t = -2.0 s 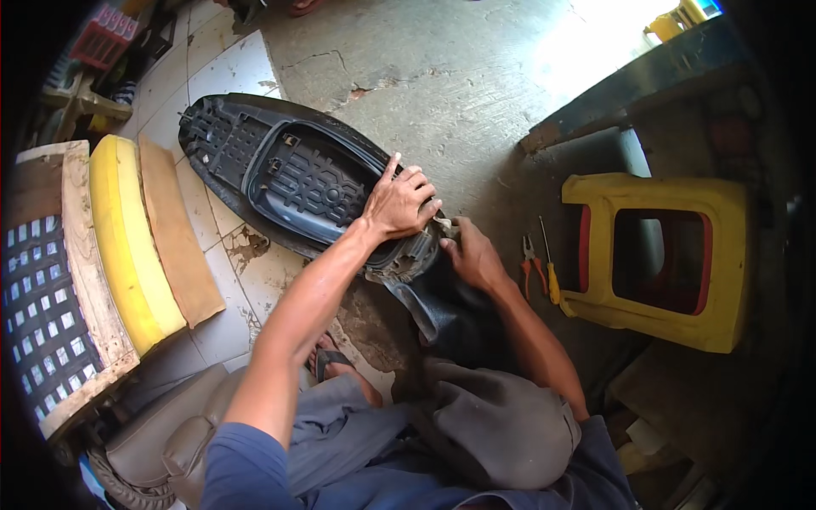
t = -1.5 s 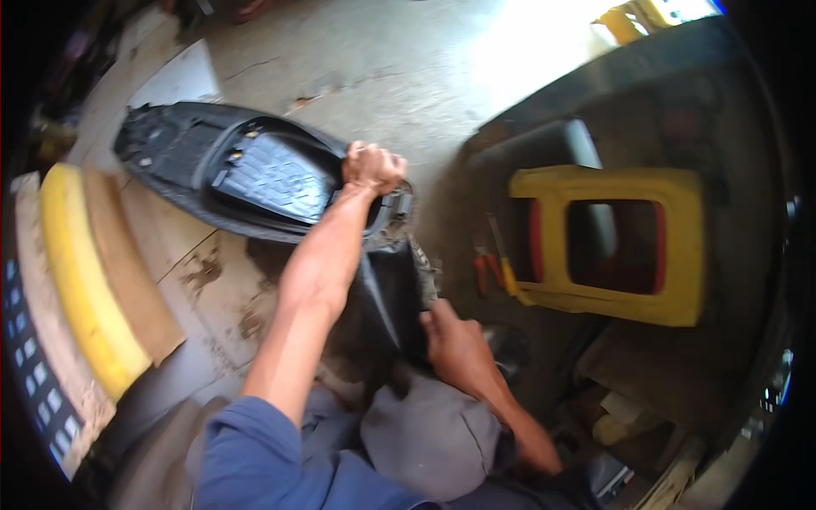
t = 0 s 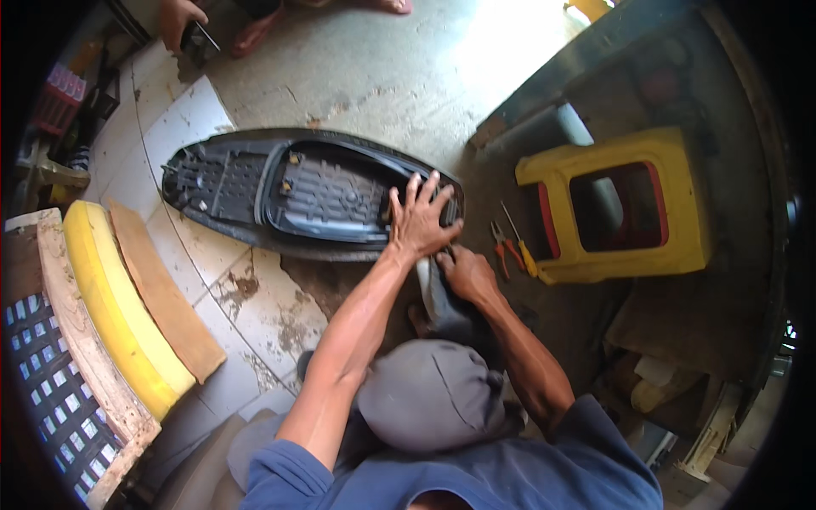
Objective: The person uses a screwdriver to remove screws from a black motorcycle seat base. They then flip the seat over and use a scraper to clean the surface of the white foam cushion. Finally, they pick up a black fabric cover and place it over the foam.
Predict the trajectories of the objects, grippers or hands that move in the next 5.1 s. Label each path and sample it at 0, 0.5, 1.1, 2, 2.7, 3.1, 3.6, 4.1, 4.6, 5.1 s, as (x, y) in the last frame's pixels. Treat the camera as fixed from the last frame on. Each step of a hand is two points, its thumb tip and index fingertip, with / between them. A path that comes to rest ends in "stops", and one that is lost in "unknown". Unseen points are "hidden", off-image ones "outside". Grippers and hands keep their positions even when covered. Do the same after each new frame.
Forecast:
black motorcycle seat: (310, 194) (342, 190) (342, 204) (299, 232) (296, 256) (298, 255) (299, 260) (303, 268) (298, 254) (300, 255)
old black vinyl seat cover: (446, 303) (500, 260) (547, 314) hidden hidden hidden hidden hidden hidden hidden
thin metal prying tool: hidden (452, 276) (452, 276) (463, 284) (414, 284) (378, 250) (346, 230) (346, 231) (362, 236) (366, 243)
left hand: (460, 226)/(450, 190) (483, 207)/(481, 166) (492, 192)/(484, 157) (340, 309)/(365, 295) (253, 296)/(267, 285) (255, 293)/(268, 286) (257, 304)/(264, 300) (260, 310)/(268, 305) (257, 300)/(263, 297) (256, 301)/(267, 297)
right hand: (440, 254)/(452, 257) (485, 227)/(494, 225) (546, 323)/(560, 336) (465, 292)/(467, 284) (422, 286)/(419, 283) (410, 249)/(393, 244) (420, 256)/(392, 244) (413, 266)/(392, 251) (407, 244)/(397, 242) (402, 243)/(394, 238)

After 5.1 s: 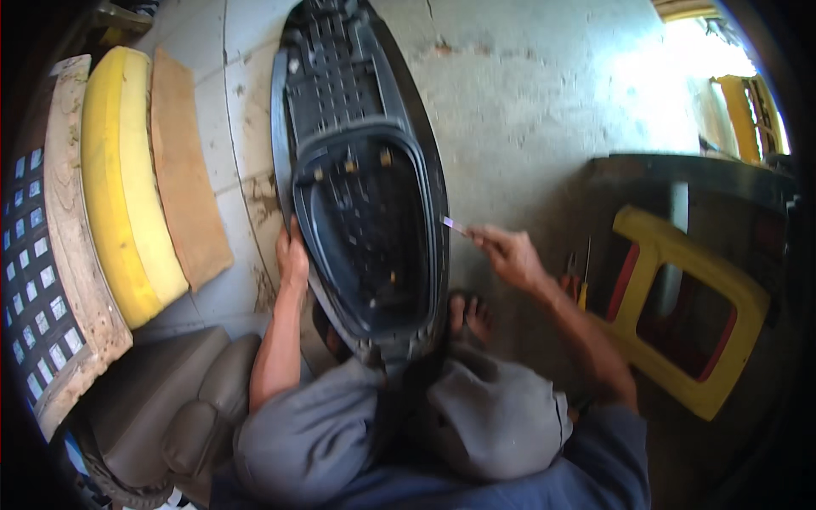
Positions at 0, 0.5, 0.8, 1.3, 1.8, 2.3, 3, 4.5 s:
thin metal prying tool: (463, 231) (461, 247) (463, 239) (464, 250) (469, 263) (463, 260) (467, 265) (451, 268)
right hand: (481, 228)/(474, 217) (472, 248)/(461, 242) (483, 242)/(474, 231) (494, 260)/(478, 246) (493, 266)/(478, 251) (490, 279)/(479, 258) (485, 275)/(475, 260) (466, 269)/(455, 254)

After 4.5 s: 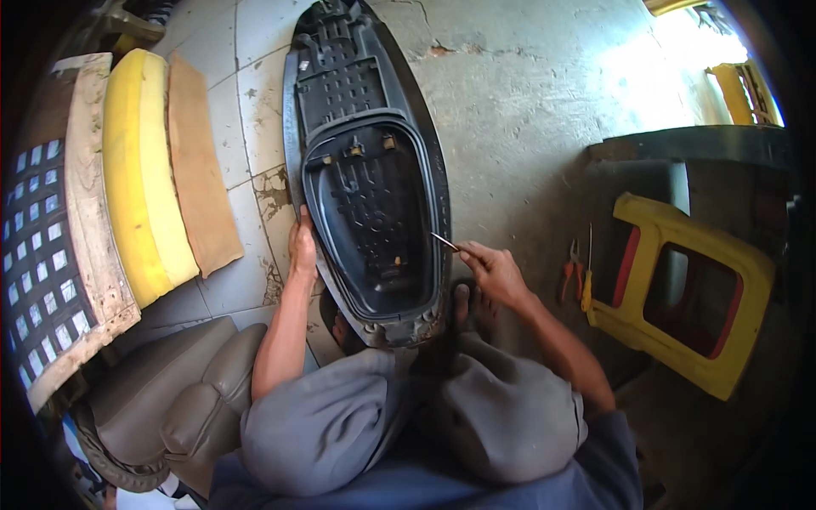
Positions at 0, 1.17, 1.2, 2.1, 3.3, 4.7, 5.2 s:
black motorcycle seat: (363, 170) (368, 169) (368, 170) (366, 171) (357, 128) stops
thin metal prying tool: (453, 246) (465, 263) (464, 263) (463, 279) (453, 246) (452, 230) (451, 226)
left hand: (300, 197)/(322, 198) (303, 202)/(319, 202) (302, 200)/(319, 203) (299, 199)/(320, 198) (299, 180)/(305, 175) (300, 178)/(310, 173) (300, 173)/(308, 169)
right hand: (470, 255)/(459, 241) (480, 276)/(472, 259) (480, 274)/(472, 258) (474, 294)/(474, 285) (468, 267)/(469, 254) (474, 243)/(463, 236) (466, 241)/(459, 230)

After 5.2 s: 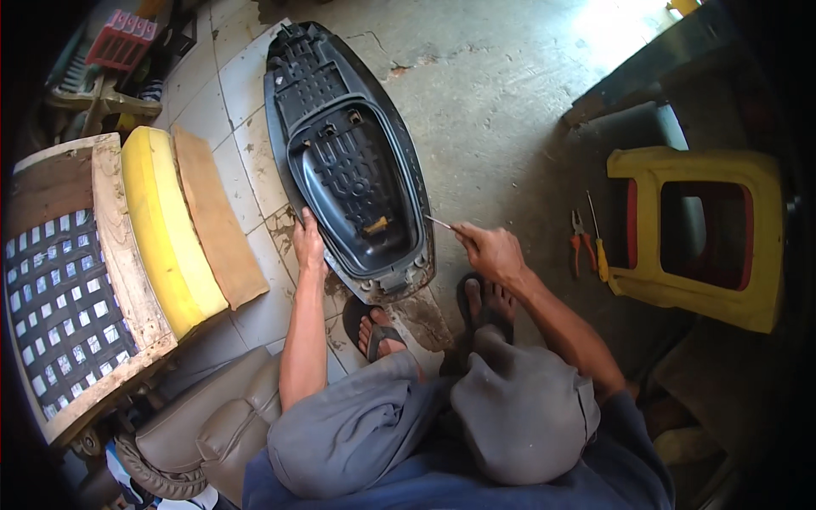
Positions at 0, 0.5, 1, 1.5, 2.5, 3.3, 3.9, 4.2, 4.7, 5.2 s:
black motorcycle seat: (344, 158) (351, 149) (343, 153) (346, 151) (353, 152) (355, 155) (353, 158) (355, 157) (355, 154) (367, 149)
thin metal prying tool: (446, 226) (445, 216) (434, 194) (457, 238) (457, 248) (456, 246) (453, 263) (457, 266) (454, 267) (480, 265)
left hand: (304, 206)/(313, 203) (310, 201)/(312, 199) (302, 208)/(310, 204) (305, 215)/(322, 208) (312, 215)/(329, 210) (318, 215)/(324, 211) (314, 215)/(320, 213) (319, 220)/(323, 215) (319, 216)/(324, 211) (337, 210)/(347, 205)
right hand: (462, 237)/(455, 228) (456, 233)/(451, 220) (444, 202)/(441, 196) (471, 245)/(464, 237) (482, 266)/(469, 248) (475, 270)/(472, 251) (477, 274)/(466, 265) (477, 280)/(461, 261) (472, 283)/(466, 269) (496, 281)/(491, 266)

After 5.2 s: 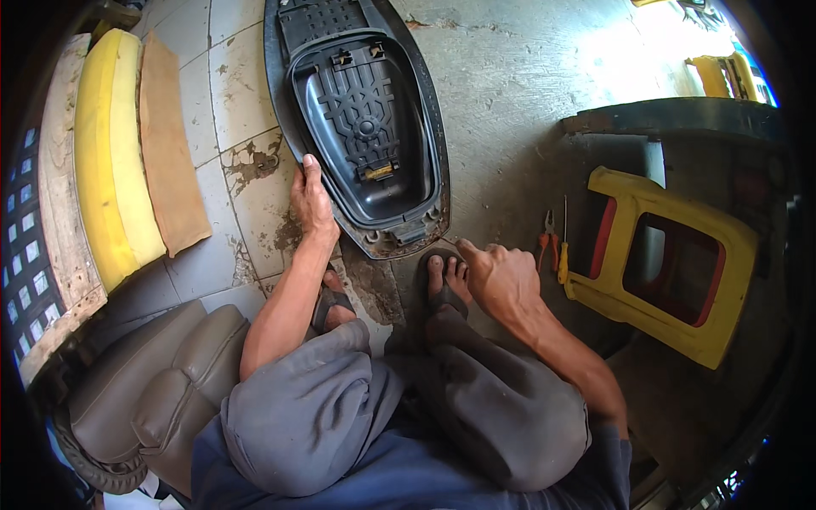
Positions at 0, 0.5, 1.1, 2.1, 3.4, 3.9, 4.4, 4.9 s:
black motorcycle seat: (354, 96) (360, 92) (555, 109) (361, 87) (358, 96) (355, 95) (361, 94) (355, 102)
thin metal prying tool: (453, 244) (447, 249) (467, 243) hidden (480, 300) stops
orange-handled pliers: (548, 240) (548, 240) (548, 240) (539, 226) (465, 130) (467, 137) (463, 148) (463, 155)
left hand: (308, 155)/(317, 152) (312, 147)/(314, 141) (255, 386)/(378, 241) (345, 199)/(384, 182) (338, 212)/(364, 207) (333, 213)/(364, 206) (333, 219)/(369, 210) (312, 203)/(359, 159)
right hand: (471, 264)/(466, 248) (463, 269)/(455, 253) (475, 244)/(473, 233) (526, 236)/(543, 224) (473, 156)/(470, 141) (474, 159)/(466, 153) (470, 172)/(470, 166) (478, 177)/(473, 164)

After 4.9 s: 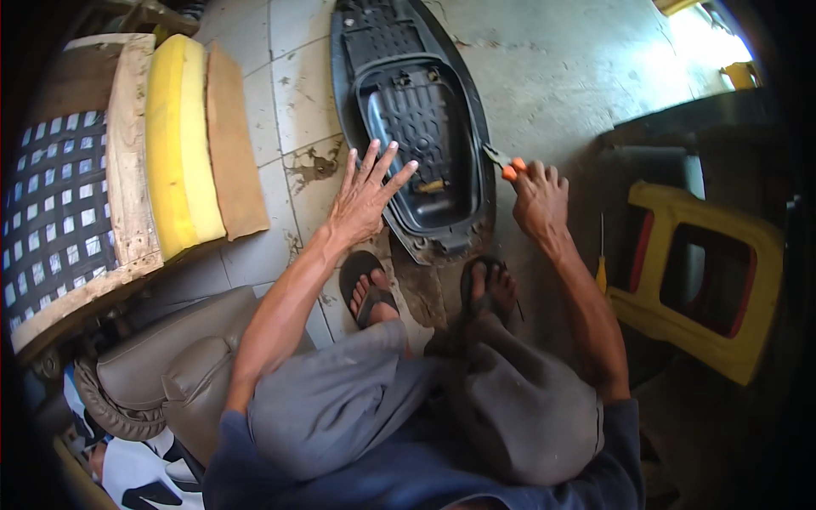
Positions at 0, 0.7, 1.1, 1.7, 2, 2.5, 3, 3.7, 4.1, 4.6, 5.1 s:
black motorcycle seat: (409, 115) (414, 112) (417, 115) (416, 111) (418, 111) (416, 112) (417, 111) (417, 112) (424, 113) (426, 114) (435, 113)
orange-handled pliers: (509, 166) (515, 183) (504, 188) (511, 180) (519, 183) (513, 205) (516, 210) (520, 230) (526, 231) (542, 227) (549, 233)
left hand: (368, 204)/(412, 165) (369, 208)/(398, 176) (369, 208)/(399, 174) (371, 210)/(402, 180) (374, 209)/(403, 177) (372, 210)/(402, 181) (373, 210)/(404, 182) (374, 209)/(405, 182) (385, 212)/(414, 180) (392, 210)/(419, 180) (402, 208)/(429, 177)
right hand: (523, 187)/(519, 176) (525, 205)/(526, 195) (511, 214)/(516, 209) (519, 212)/(522, 189) (521, 208)/(518, 208) (524, 227)/(523, 216) (530, 236)/(527, 220) (531, 253)/(529, 248) (537, 260)/(541, 247) (549, 256)/(552, 243) (552, 261)/(549, 263)

